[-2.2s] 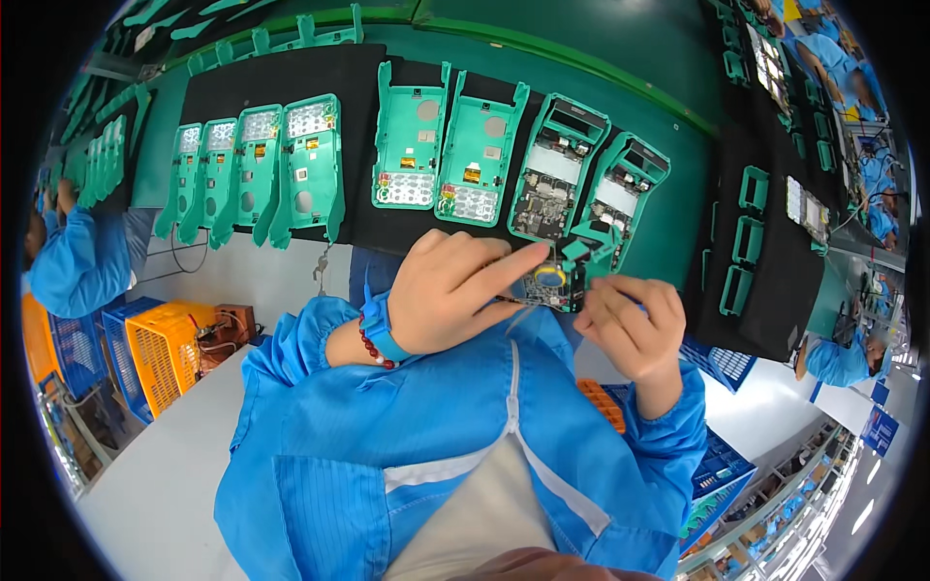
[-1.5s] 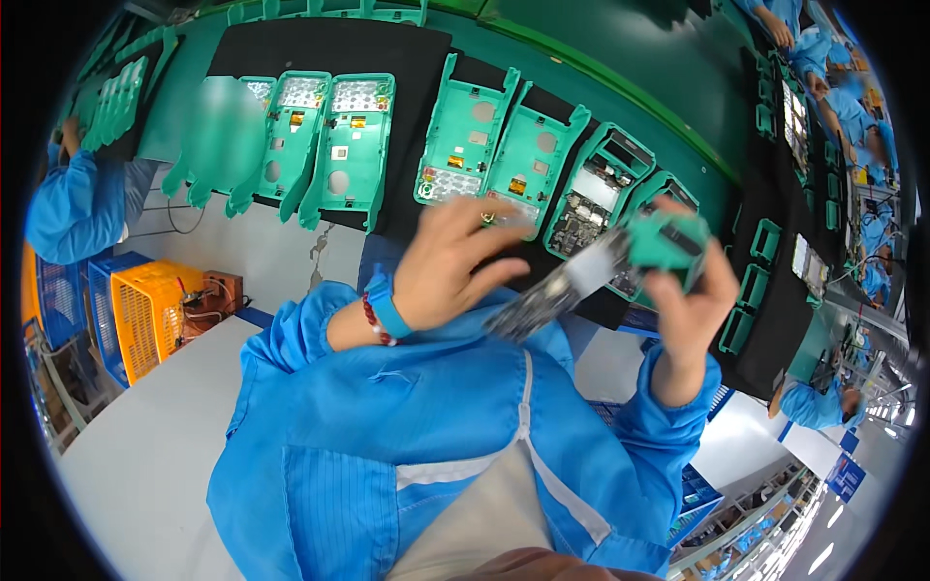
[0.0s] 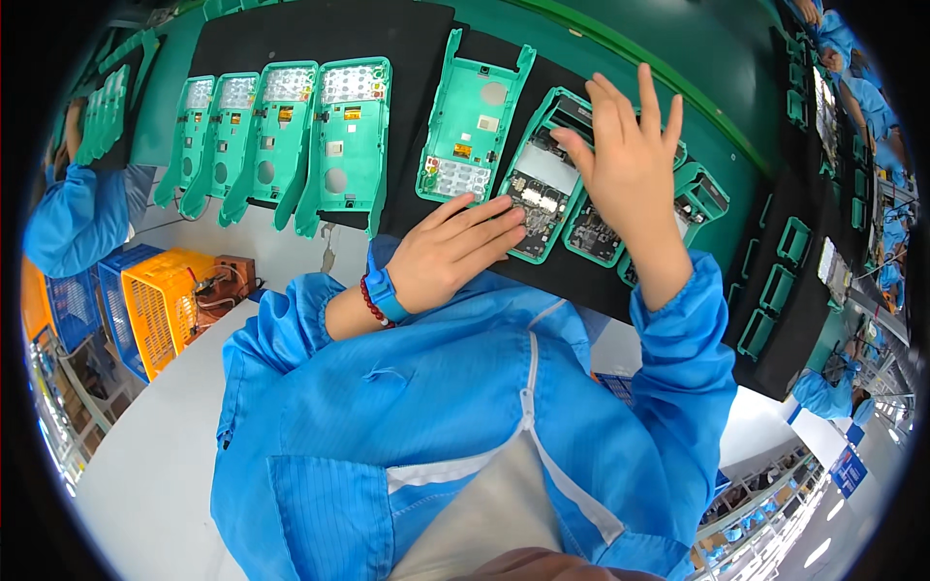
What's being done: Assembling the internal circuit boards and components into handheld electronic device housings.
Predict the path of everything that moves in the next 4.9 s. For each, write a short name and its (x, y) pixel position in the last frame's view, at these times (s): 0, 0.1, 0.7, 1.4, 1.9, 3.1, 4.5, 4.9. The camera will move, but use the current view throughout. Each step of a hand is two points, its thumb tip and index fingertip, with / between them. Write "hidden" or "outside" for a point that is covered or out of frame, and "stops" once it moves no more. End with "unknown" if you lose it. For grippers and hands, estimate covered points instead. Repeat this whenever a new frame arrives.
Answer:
circuit board with green bracket: (543, 174) (541, 176) hidden hidden (515, 141) (548, 151) stops
green terminal housing: (541, 180) (540, 180) (531, 227) (501, 224) (517, 145) (549, 155) stops
circuit board with green bracket: (834, 272) (834, 272) (834, 272) (834, 272) (834, 272) (595, 283) (588, 301) (598, 295)
left hand: (488, 259)/(523, 230) (500, 260)/(534, 225) (407, 209)/(457, 179) (385, 216)/(440, 187) (477, 227)/(510, 212) (557, 298)/(566, 226) (564, 316)/(573, 253) (554, 321)/(585, 249)
right hand: (556, 134)/(597, 91) (554, 131)/(591, 88) (566, 264)/(622, 182) (551, 263)/(622, 198) (800, 319)/(802, 291) (648, 291)/(665, 264) (630, 275)/(627, 276) (624, 310)/(651, 261)

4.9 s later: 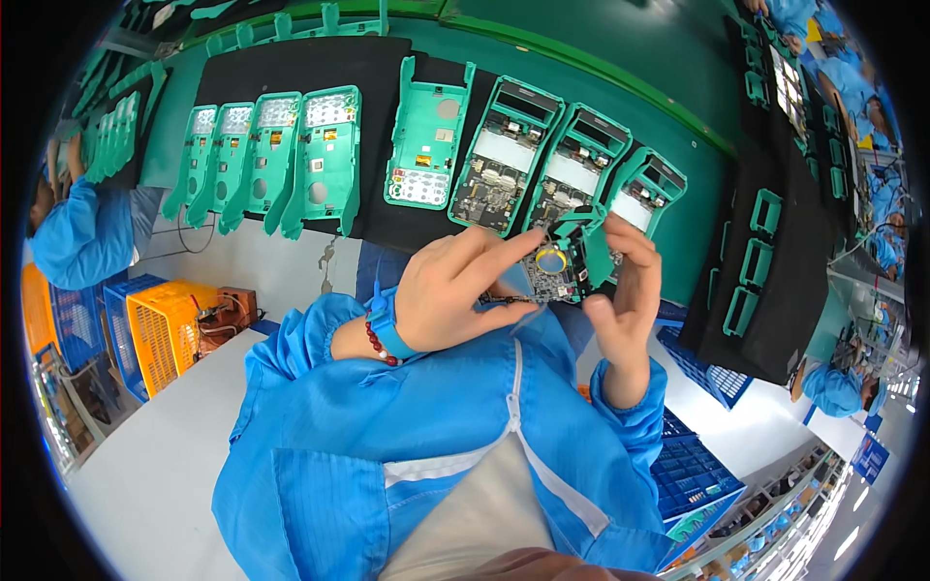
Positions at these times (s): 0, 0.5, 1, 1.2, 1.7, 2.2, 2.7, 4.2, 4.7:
circuit board with green bracket: (549, 270) (504, 265) (513, 256) (522, 252) (544, 242) (487, 288) (467, 140) (419, 134) hidden
green terminal housing: (427, 141) (427, 141) (427, 141) (427, 141) (427, 141) (427, 141) (427, 141) (428, 145) (411, 163)
left hand: (521, 311)/(537, 233) (504, 269)/(503, 235) (510, 266)/(509, 244) (507, 271)/(506, 247) (506, 285)/(521, 260) (479, 260)/(510, 237) (412, 231)/(420, 212) (432, 232)/(449, 195) (306, 181)/(335, 151)
right hand: (586, 291)/(608, 241) (551, 281)/(565, 251) (532, 268)/(557, 235) (521, 263)/(554, 234) (525, 278)/(558, 256) (520, 327)/(544, 229) (489, 129)/(515, 86) (422, 107)/(459, 42) (452, 211)/(528, 100)

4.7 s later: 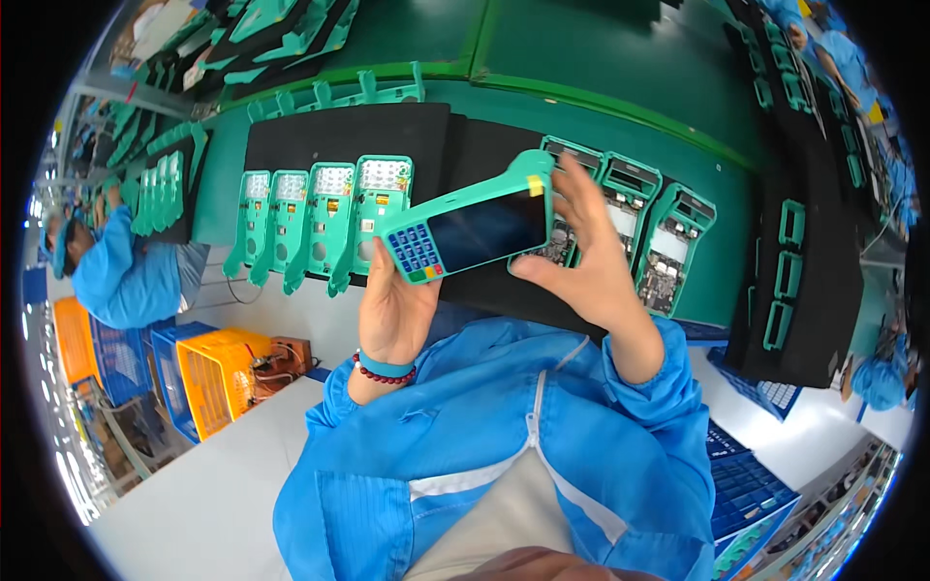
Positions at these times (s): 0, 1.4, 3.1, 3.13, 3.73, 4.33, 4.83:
circuit board with green bracket: (567, 163) (567, 163) (591, 221) (589, 211) (541, 92) outside outside
green terminal housing: (567, 157) (567, 157) (585, 221) (585, 212) (552, 98) (439, 2) outside
circuit board with green bracket: hidden (473, 202) (519, 239) (518, 231) (524, 129) (415, 19) (398, 19)
green terminal housing: (468, 228) (474, 206) (518, 241) (518, 233) (531, 134) (417, 22) (398, 22)
green housing with circuit board: (622, 211) (622, 211) (641, 194) (639, 184) (574, 63) outside outside
green housing with circuit board: (670, 250) (670, 250) (698, 181) (695, 169) (593, 34) outside outside
black foam mat: (552, 254) (552, 254) (611, 245) (609, 236) (562, 115) (452, 10) (445, 2)
left hand: (371, 245)/(394, 217) (477, 285)/(498, 267) (483, 248)/(463, 194) (486, 244)/(464, 190) (563, 222)/(527, 169) (575, 287)/(581, 233) (633, 294)/(627, 285)
right hand: (508, 269)/(564, 158) (670, 286)/(699, 262) (704, 259)/(717, 232) (705, 244)/(716, 219) (644, 184)/(653, 160) (528, 32)/(542, 12) (605, 61)/(614, 44)

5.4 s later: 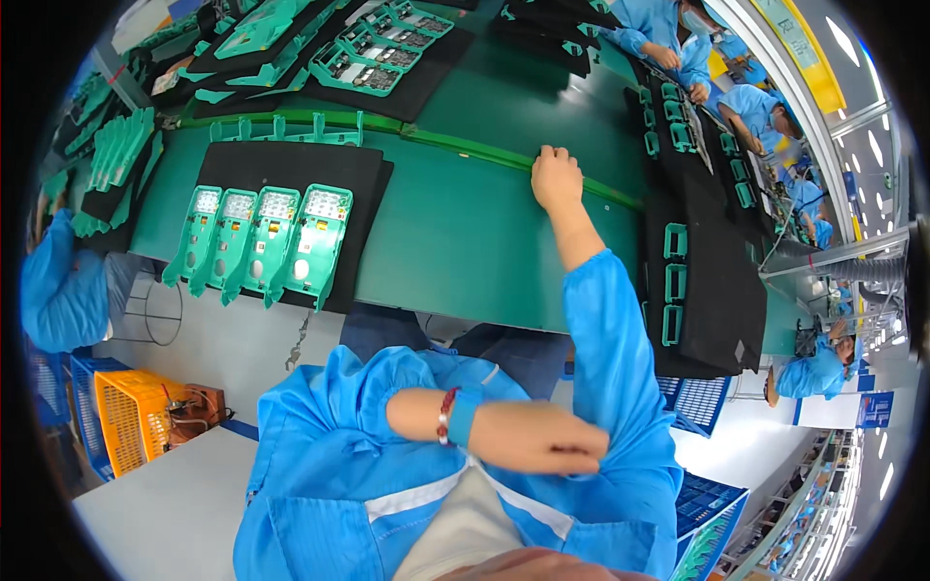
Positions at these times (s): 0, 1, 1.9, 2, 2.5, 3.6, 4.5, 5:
black foam mat: (283, 215) (282, 218) (459, 278) (496, 269) (485, 277) (477, 265) stops
green terminal housing: (317, 243) (326, 239) (399, 349) (417, 311) (412, 241) (425, 234) stops
green terminal housing: (270, 241) (267, 239) (422, 267) (464, 254) (473, 235) (476, 246) stops
green terminal housing: (231, 238) (229, 242) (446, 205) (504, 207) (520, 237) (518, 256) (523, 247) (523, 247)
green terminal housing: (196, 235) (195, 244) (474, 157) (546, 169) (564, 241) (562, 257) stops
black foam mat: (722, 290) (722, 290) (722, 290) (722, 290) (722, 290) (722, 290) (823, 343) (750, 307)
left hand: (588, 463)/(572, 454) (246, 298)/(245, 283) (312, 245)/(345, 235) (318, 251)/(365, 241) (392, 209)/(376, 185) (448, 308)/(447, 293) (433, 297)/(439, 285) (432, 298)/(439, 286)
right hand: (536, 162)/(545, 146) (501, 295)/(500, 297) (534, 283)/(521, 257) (552, 300)/(546, 273) (500, 360)/(494, 355) (512, 313)/(528, 292) (787, 401)/(784, 395) (734, 355)/(723, 356)

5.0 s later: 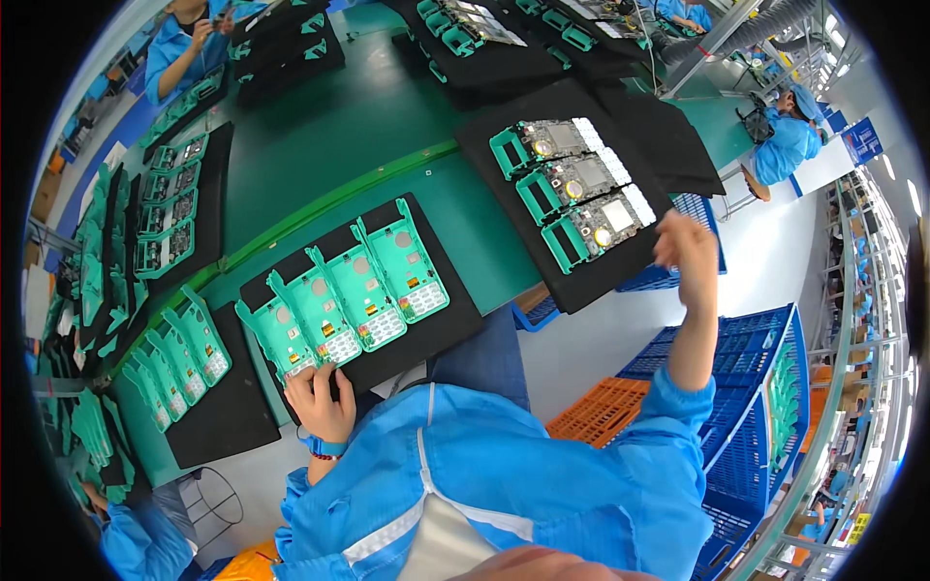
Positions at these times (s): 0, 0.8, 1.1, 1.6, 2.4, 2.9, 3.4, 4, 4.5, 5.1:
green terminal housing: (279, 338) (279, 338) (279, 338) (279, 338) (279, 338) (279, 338) (279, 338) (279, 338) (279, 338) (289, 360)
circuit board with green bracket: (599, 228) (380, 352) (376, 359) (384, 368) (379, 363) (378, 380) (367, 412) (367, 422) (344, 318) (295, 345)
left hand: (335, 377)/(329, 366) (362, 351)/(353, 314) (386, 384)/(342, 329) (396, 390)/(354, 336) (392, 399)/(306, 338) (384, 413)/(334, 353) (332, 406)/(330, 379) (331, 418)/(333, 405) (324, 396)/(312, 378) (329, 404)/(320, 399)
right hand: (671, 216)/(660, 222) (416, 368)/(389, 356) (371, 365)/(352, 317) (379, 363)/(371, 344) (402, 377)/(381, 298) (405, 397)/(358, 354) (391, 415)/(347, 388) (403, 418)/(357, 413) (319, 331)/(310, 270) (268, 350)/(266, 309)

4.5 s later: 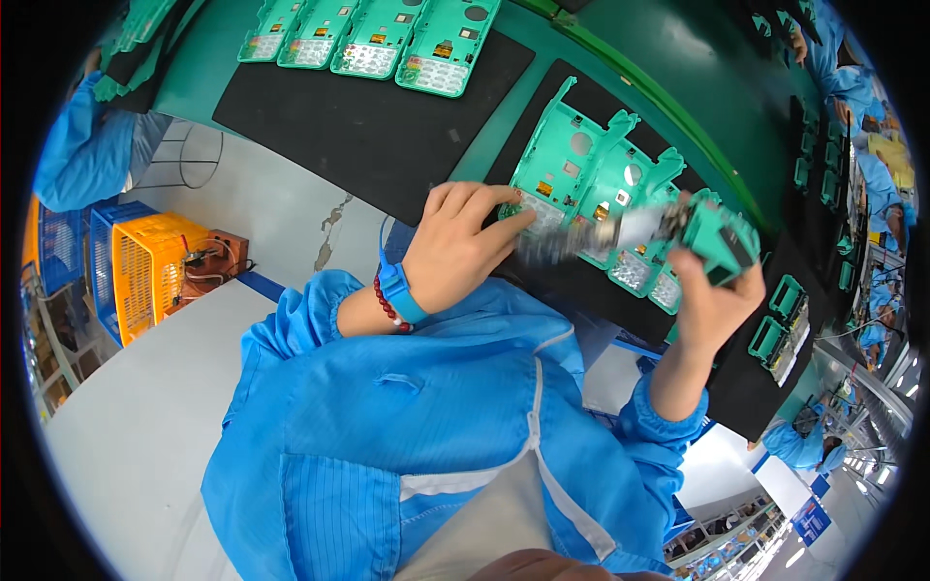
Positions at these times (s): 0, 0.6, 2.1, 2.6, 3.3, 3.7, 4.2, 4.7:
green terminal housing: (552, 163) (537, 184) (517, 218) (530, 210) (542, 153) (557, 168) stops
circuit board with green bracket: (632, 232) (568, 185) hidden hidden (544, 148) (559, 162) stops
circuit board with green bracket: (775, 347) (775, 347) (775, 347) (775, 347) (775, 347) (725, 325) (646, 271) (616, 298)
left hand: (504, 239)/(526, 219) (494, 248)/(505, 242) (390, 200)/(437, 183) (397, 196)/(441, 173) (481, 219)/(506, 207) (614, 301)/(622, 291) (621, 311)/(642, 223) (605, 340)/(623, 262)
right hand: (658, 250)/(706, 204) (569, 168)/(607, 135) (543, 261)/(587, 200) (583, 253)/(639, 205) (763, 381)/(754, 365) (699, 336)/(692, 337) (671, 308)/(725, 265) (631, 301)/(649, 287)

